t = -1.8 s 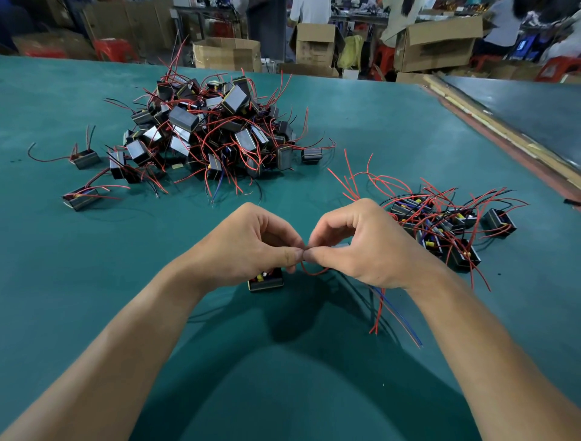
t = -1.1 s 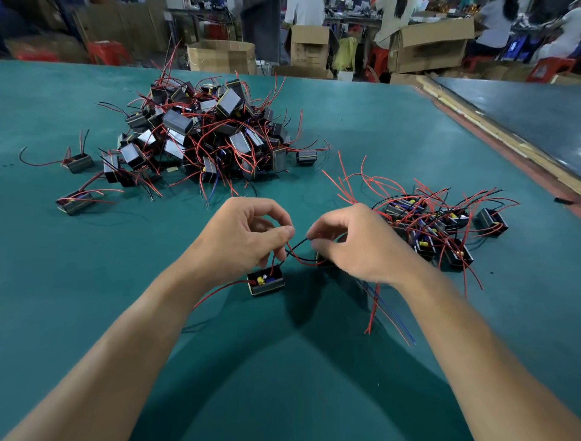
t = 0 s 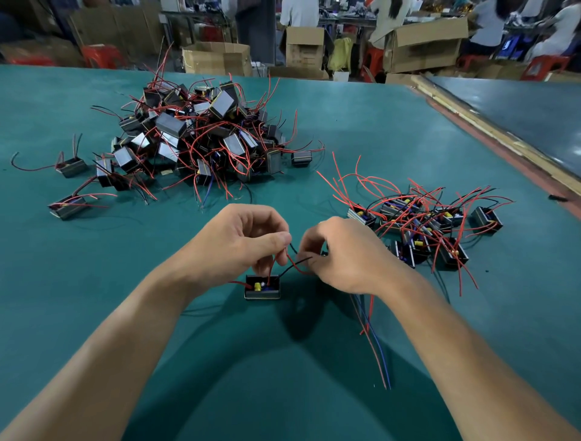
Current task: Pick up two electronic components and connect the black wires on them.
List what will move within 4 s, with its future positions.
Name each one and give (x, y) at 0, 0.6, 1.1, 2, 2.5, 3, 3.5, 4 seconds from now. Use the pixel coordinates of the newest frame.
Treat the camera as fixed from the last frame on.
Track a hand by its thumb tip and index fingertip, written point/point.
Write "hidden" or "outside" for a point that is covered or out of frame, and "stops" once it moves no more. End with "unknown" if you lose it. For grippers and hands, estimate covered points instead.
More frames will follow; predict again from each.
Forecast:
left hand: (286, 237)/(285, 247) (282, 227)/(282, 230) (283, 230)/(278, 237) (284, 231)/(289, 240) (281, 248)/(304, 227) (279, 241)/(287, 222) (279, 235)/(284, 220) (284, 236)/(284, 232)
right hand: (299, 255)/(299, 259) (301, 243)/(296, 242) (303, 250)/(301, 249) (310, 247)/(305, 243) (303, 247)/(295, 220) (304, 250)/(295, 216) (285, 243)/(293, 225) (293, 235)/(296, 240)

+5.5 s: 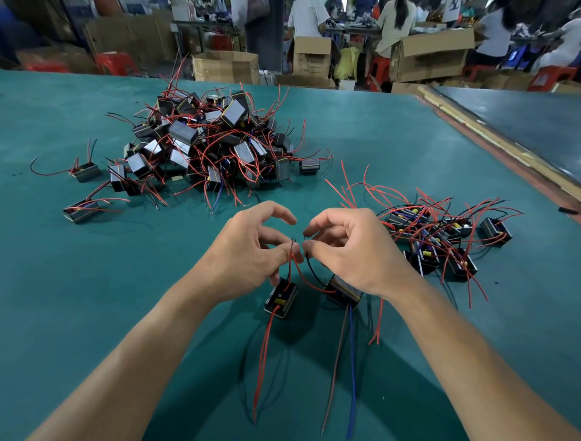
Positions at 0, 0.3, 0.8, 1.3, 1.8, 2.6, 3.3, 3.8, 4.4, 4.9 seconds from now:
left hand: (295, 244)/(294, 228) (295, 246)/(296, 250) (299, 260)/(306, 251) (305, 254)/(308, 254) (300, 264)/(307, 266) (300, 252)/(306, 254) (298, 254)/(300, 259) (300, 252)/(303, 258) (300, 252)/(304, 259) (303, 254)/(309, 260)
right hand: (302, 243)/(306, 239) (299, 246)/(304, 246) (299, 246)/(306, 244) (300, 246)/(308, 252) (308, 254)/(293, 245) (303, 248)/(310, 250) (306, 251)/(297, 245) (306, 245)/(317, 259) (309, 252)/(297, 244) (304, 255)/(300, 252)

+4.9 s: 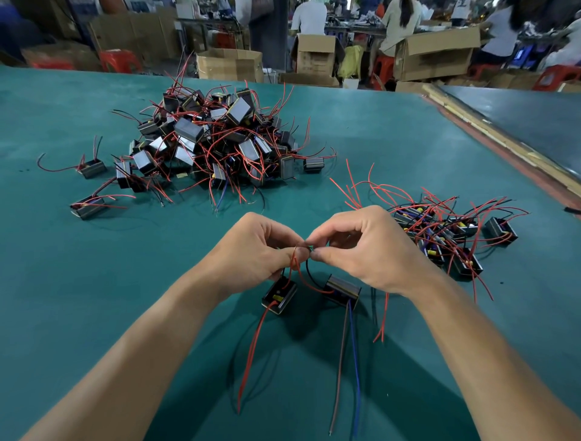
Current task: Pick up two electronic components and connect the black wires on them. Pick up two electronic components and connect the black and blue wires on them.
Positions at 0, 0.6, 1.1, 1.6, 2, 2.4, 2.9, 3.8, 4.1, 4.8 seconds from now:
black component with red and black wires: (280, 296) (283, 297) (279, 296) (280, 297) (313, 256) (333, 220) (349, 210) (361, 206) stops
black component with long blue wire: (343, 291) (344, 291) (345, 291) (342, 291) (349, 272) (359, 253) (388, 243) (396, 241) stops
black component with red and black wires: hidden hidden hidden hidden hidden hidden hidden hidden (246, 237) (276, 268)
left hand: (309, 251)/(315, 258) (315, 254)/(316, 262) (309, 250)/(310, 258) (315, 257)/(316, 261) (288, 224)/(286, 230) (263, 215)/(259, 230) (242, 210)/(234, 207) (216, 184)/(234, 193) (256, 209)/(261, 228) (242, 217)/(222, 212)
right hand: (310, 252)/(306, 250) (310, 246)/(323, 253) (314, 248)/(316, 255) (317, 256)/(325, 266) (351, 216)/(350, 227) (294, 269)/(279, 231) (315, 243)/(332, 215) (321, 227)/(333, 210) (310, 234)/(312, 209) (287, 273)/(273, 268)

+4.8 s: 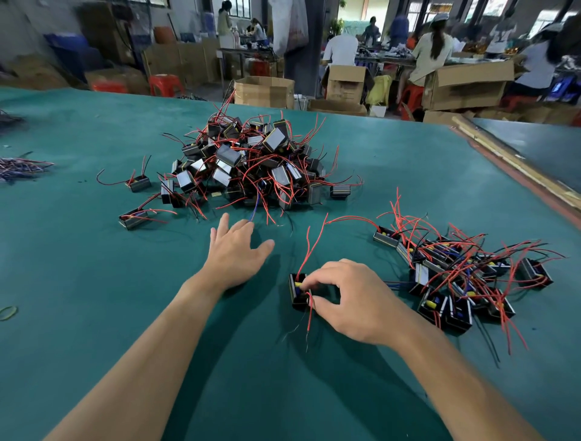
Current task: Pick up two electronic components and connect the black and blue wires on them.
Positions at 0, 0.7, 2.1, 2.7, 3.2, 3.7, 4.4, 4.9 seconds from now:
black component with red and black wires: (299, 290) (318, 292) (333, 286) (333, 288) (332, 291) (327, 284) (329, 302) (336, 299)
black component with long blue wire: hidden hidden (274, 261) (282, 270) (286, 268) (277, 293) (279, 291) (264, 301)
left hand: (269, 237)/(250, 230) (274, 229)/(287, 221) (261, 245)/(277, 242) (261, 260)/(283, 273) (294, 286)/(293, 264) (298, 279)/(287, 254) (286, 266)/(299, 250) (307, 268)/(307, 266)
right hand: (309, 296)/(296, 289) (321, 302)/(328, 298) (329, 269)/(339, 284) (332, 263)/(339, 278) (331, 266)/(335, 278) (328, 272)/(330, 281) (316, 286)/(325, 280) (341, 267)/(331, 269)

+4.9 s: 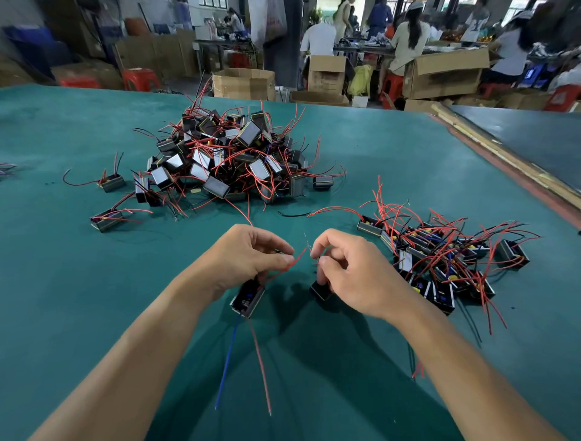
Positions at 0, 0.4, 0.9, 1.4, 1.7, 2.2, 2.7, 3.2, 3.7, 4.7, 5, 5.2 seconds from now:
black component with red and black wires: (321, 291) (325, 296) (329, 293) (334, 295) (337, 296) (336, 298) (335, 300) (338, 295) (336, 298) stops
black component with long blue wire: (248, 297) (233, 300) (230, 300) (231, 299) (228, 298) (218, 303) (231, 309) (224, 311) (226, 309) (248, 308) stops
left hand: (291, 261)/(291, 260) (282, 251)/(284, 260) (296, 286)/(276, 259) (288, 280)/(284, 257) (287, 250)/(273, 251) (293, 287)/(282, 256) (294, 272)/(291, 254) (285, 272)/(287, 262) (264, 257)/(272, 268) (295, 255)/(298, 257) (296, 256)/(309, 266) (302, 255)/(304, 273)
right hand: (326, 258)/(315, 261) (329, 261)/(314, 256) (317, 264)/(321, 261) (326, 268)/(329, 262) (324, 263)/(323, 277) (347, 267)/(344, 260) (330, 257)/(310, 256) (330, 252)/(319, 256) (332, 250)/(317, 246) (325, 252)/(322, 257) (323, 254)/(324, 260) (327, 251)/(325, 258)

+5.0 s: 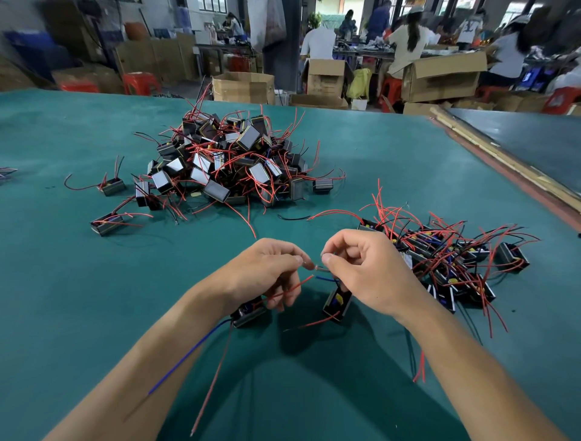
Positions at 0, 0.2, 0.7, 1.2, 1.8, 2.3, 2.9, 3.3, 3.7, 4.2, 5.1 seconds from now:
left hand: (296, 260)/(309, 270) (302, 259)/(304, 276) (293, 256)/(300, 272) (299, 260)/(301, 266) (310, 271)/(315, 274) (315, 271)/(320, 273) (310, 273)/(315, 276) (311, 272)/(313, 276) (316, 270)/(315, 270) (318, 269)/(312, 273) (317, 265)/(310, 270)
right hand: (323, 257)/(325, 264) (327, 254)/(325, 262) (328, 255)/(327, 262) (318, 257)/(317, 262) (320, 257)/(320, 261) (317, 259)/(317, 250) (318, 267)/(301, 246) (320, 265)/(309, 263) (320, 263)/(327, 279) (321, 253)/(327, 270) (319, 261)/(318, 264)

